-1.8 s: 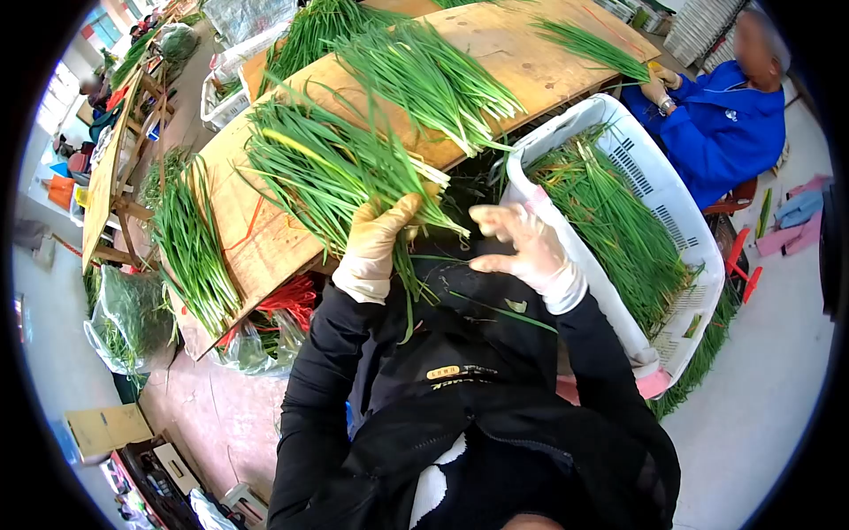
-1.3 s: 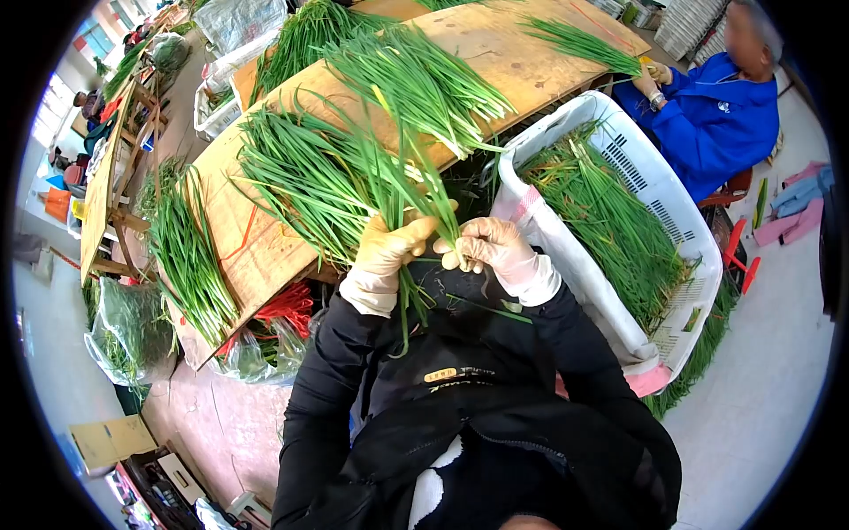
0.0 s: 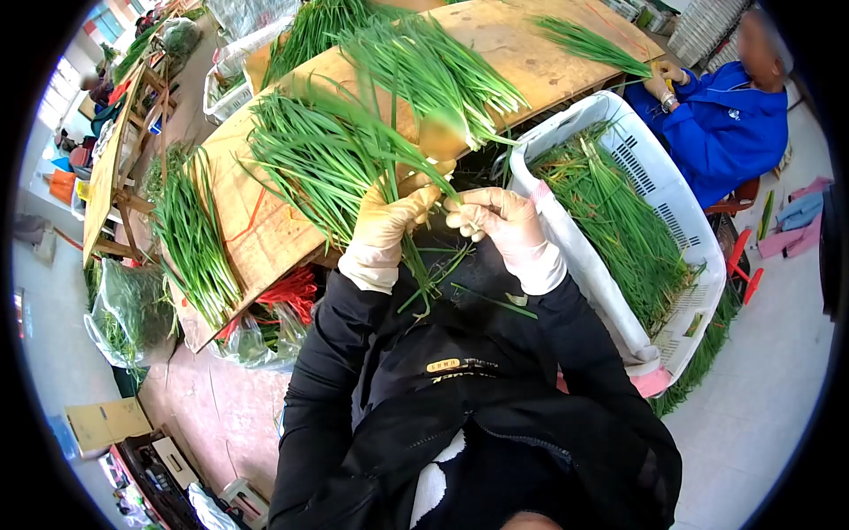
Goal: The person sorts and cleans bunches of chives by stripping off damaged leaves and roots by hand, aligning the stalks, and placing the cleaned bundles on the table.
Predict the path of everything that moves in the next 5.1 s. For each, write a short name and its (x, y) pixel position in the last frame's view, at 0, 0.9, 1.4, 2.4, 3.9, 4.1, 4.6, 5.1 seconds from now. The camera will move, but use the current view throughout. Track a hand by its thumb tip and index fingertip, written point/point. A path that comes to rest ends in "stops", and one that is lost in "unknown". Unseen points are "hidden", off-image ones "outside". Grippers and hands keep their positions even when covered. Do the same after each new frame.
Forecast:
small handful of chives: (391, 152) (416, 226) (502, 238) (566, 220) (450, 199) (458, 204) (461, 213) (395, 190)
left hand: (433, 187)/(433, 159) (348, 155)/(359, 126) (312, 165)/(321, 138) (267, 210)/(294, 189) (454, 243)/(468, 221) (469, 248)/(479, 229) (479, 253)/(482, 232) (410, 187)/(434, 183)
right hand: (466, 209)/(457, 206) (473, 262)/(454, 269) (529, 273)/(509, 286) (564, 256)/(549, 237) (526, 249)/(500, 262) (496, 266)/(488, 265) (481, 267)/(473, 268) (496, 270)/(497, 270)

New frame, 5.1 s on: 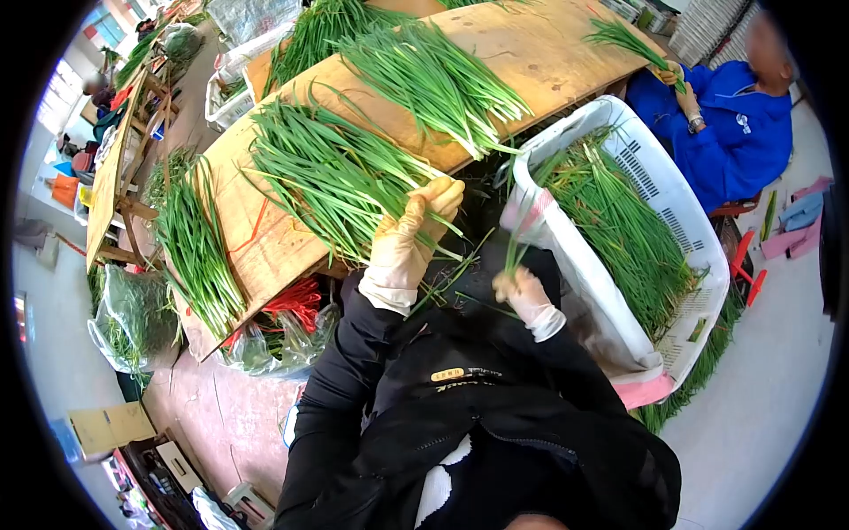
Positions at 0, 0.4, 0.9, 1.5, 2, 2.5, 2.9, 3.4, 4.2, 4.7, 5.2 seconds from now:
large bunch of chives: (338, 172) (338, 172) (338, 172) (343, 182) (340, 188) (275, 89) (278, 113) (266, 102) (633, 288) (597, 277) (570, 277)
small handful of chives: (398, 201) (421, 191) (515, 21) hidden hidden hidden hidden hidden hidden hidden hidden
left hand: (413, 201)/(437, 196) (457, 199)/(485, 183) (205, 222)/(214, 195) (302, 173)/(305, 167) (342, 165)/(341, 159) (284, 37)/(286, 5) (312, 21)/outside outside (397, 281)/(406, 287) (464, 305)/(493, 275) (433, 276)/(462, 268)
right hand: (500, 280)/(501, 280) (459, 246)/(467, 214) (538, 56)/(529, 45) (337, 134)/(370, 126) (330, 195)/(337, 160) (267, 104)/(273, 20) (256, 47)/(256, 21) (257, 35)/(251, 19) (807, 277)/(792, 270) (741, 178)/(729, 191) (723, 191)/(709, 203)

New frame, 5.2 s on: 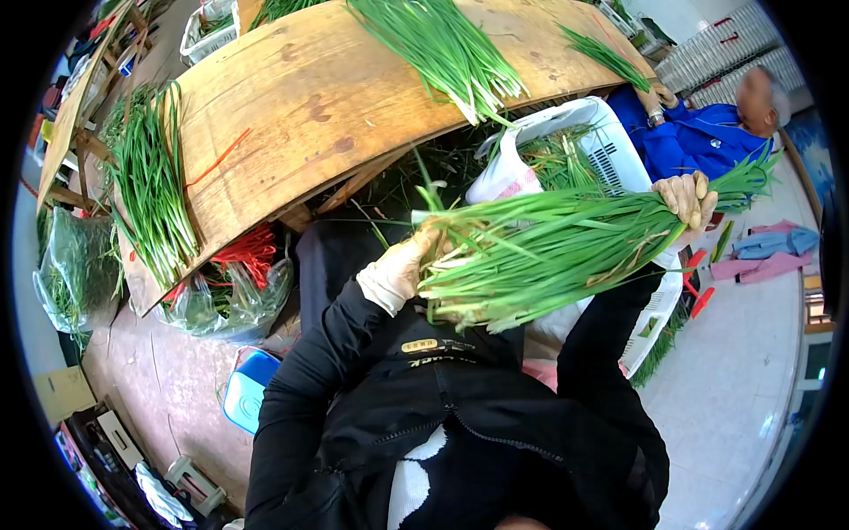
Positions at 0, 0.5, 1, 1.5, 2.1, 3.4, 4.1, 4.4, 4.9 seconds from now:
large bunch of chives: (564, 249) (569, 255) (577, 260) (563, 209) (563, 198) (571, 184) (610, 151) (566, 132) (561, 149)
left hand: (427, 230)/(450, 227) (445, 241)/(462, 228) (447, 245)/(455, 244) (464, 241)/(466, 208) (461, 237)/(461, 237) (485, 222)/(501, 207) (352, 238)/(348, 225) (499, 205)/(513, 208) (472, 235)/(485, 238)
right hand: (716, 195)/(703, 202) (722, 186)/(710, 198) (737, 211)/(724, 218) (677, 157)/(671, 163) (670, 153)/(661, 151) (694, 159)/(683, 153) (723, 134)/(716, 129) (685, 109)/(680, 107) (688, 91)/(681, 87)

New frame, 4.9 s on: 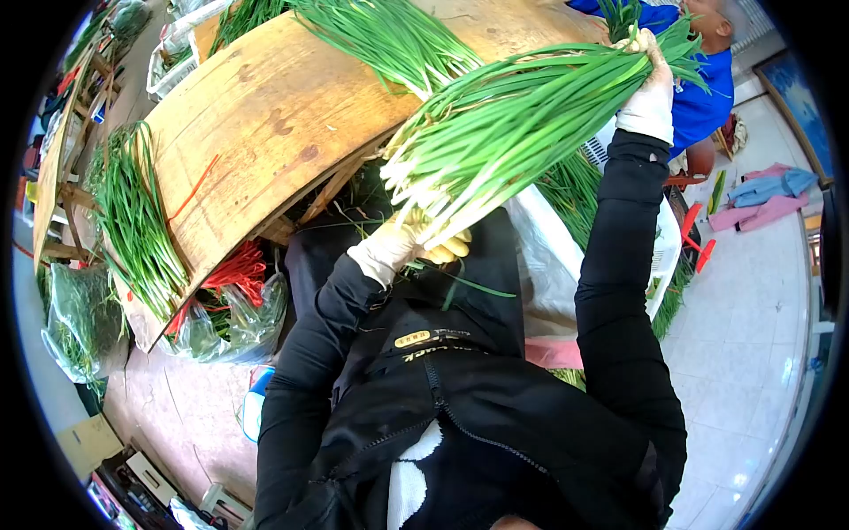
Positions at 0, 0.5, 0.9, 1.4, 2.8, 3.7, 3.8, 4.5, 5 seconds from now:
large bunch of chives: (524, 119) (541, 89) (522, 107) (517, 108) (559, 174) (566, 219) (572, 220) (582, 230) (590, 224)
left hand: (443, 221)/(459, 222) (420, 211)/(421, 190) (453, 211)/(466, 190) (455, 223)/(460, 203) (453, 263)/(475, 244) (437, 261)/(454, 219) (445, 238)/(456, 216) (462, 262)/(459, 249) (362, 247)/(352, 235)
right hand: (647, 37)/(639, 34) (666, 41)/(660, 39) (640, 48)/(632, 39) (633, 36)/(624, 34) (688, 98)/(680, 110) (740, 209)/(725, 206) (740, 215)/(727, 212) (743, 224)/(732, 219) (759, 227)/(746, 226)

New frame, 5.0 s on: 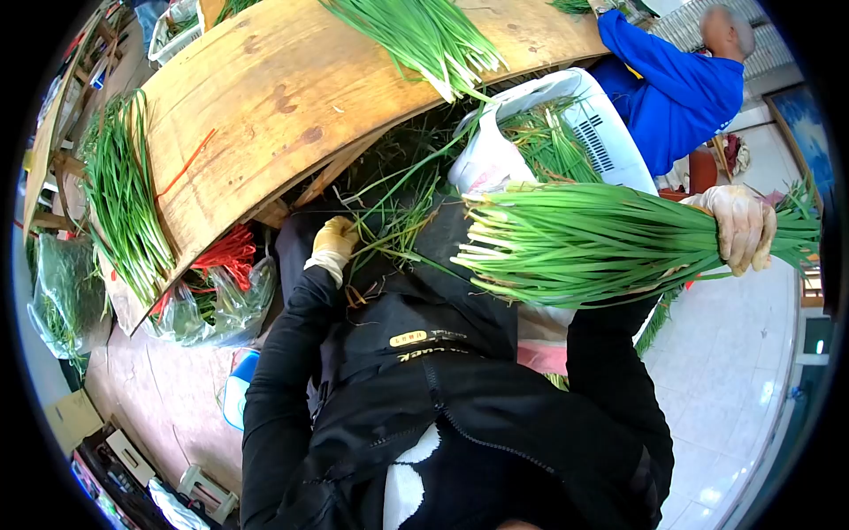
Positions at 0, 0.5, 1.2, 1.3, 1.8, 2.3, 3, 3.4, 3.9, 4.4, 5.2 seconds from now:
large bunch of chives: (604, 241) (595, 258) (545, 68) (401, 65) (271, 211) (236, 232) (254, 222) (240, 236) (222, 264) (233, 260) (233, 286)
left hand: (358, 236)/(348, 224) (442, 231)/(462, 224) (549, 204)/(475, 70) (501, 176)/(451, 95) (125, 191)/(134, 172) (93, 235)/(96, 221) (103, 207)/(111, 194) (86, 245)/(87, 238) (59, 278)/(67, 298) (67, 275)/(72, 288) (58, 366)/(67, 351)
right hand: (766, 267)/(756, 265) (753, 275)/(741, 273) (507, 107)/(466, 65) (386, 158)/(410, 78) (388, 306)/(360, 282) (456, 240)/(410, 246) (437, 222)/(404, 234) (475, 271)/(456, 286) (392, 248)/(383, 192) (391, 225)/(382, 198) (402, 205)/(401, 242)

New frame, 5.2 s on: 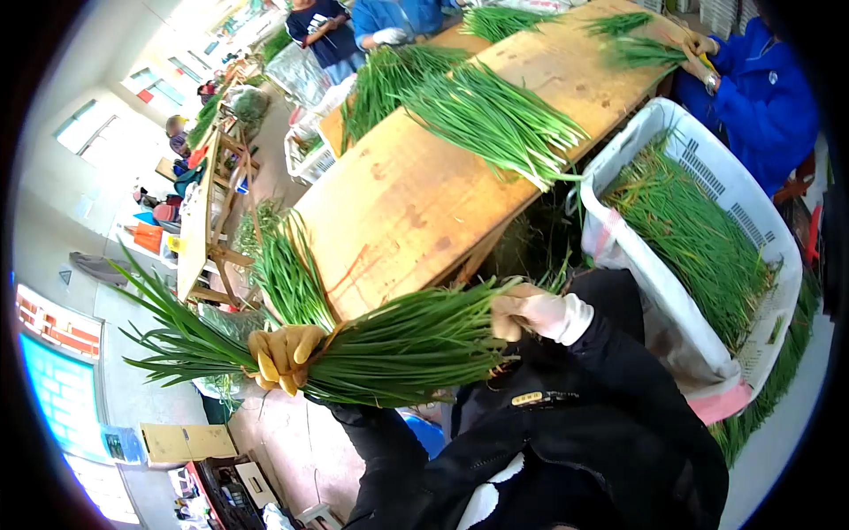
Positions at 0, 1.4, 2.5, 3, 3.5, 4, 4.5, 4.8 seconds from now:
large bunch of chives: (378, 351) (467, 237) (420, 261) (391, 324) (391, 329) (394, 352) (388, 335) (386, 337)
single chive stalk: hidden hidden (464, 229) (535, 61) hidden hidden hidden hidden
withered brown chive leaf: hidden hidden hidden hidden (341, 291) (360, 325) (471, 276) (527, 249)
left hand: (255, 378)/(265, 372) (511, 253)/(491, 213) (435, 240)/(423, 222) (269, 301)/(276, 283) (258, 302)/(258, 286) (269, 317)/(277, 321) (292, 316)/(298, 302) (265, 301)/(264, 282)
right hand: (498, 296)/(503, 322) (512, 265)/(522, 290) (471, 290)/(484, 274) (569, 70)/(558, 56) (490, 293)/(471, 277) (468, 278)/(445, 254) (449, 215)/(431, 223) (571, 247)/(554, 241)

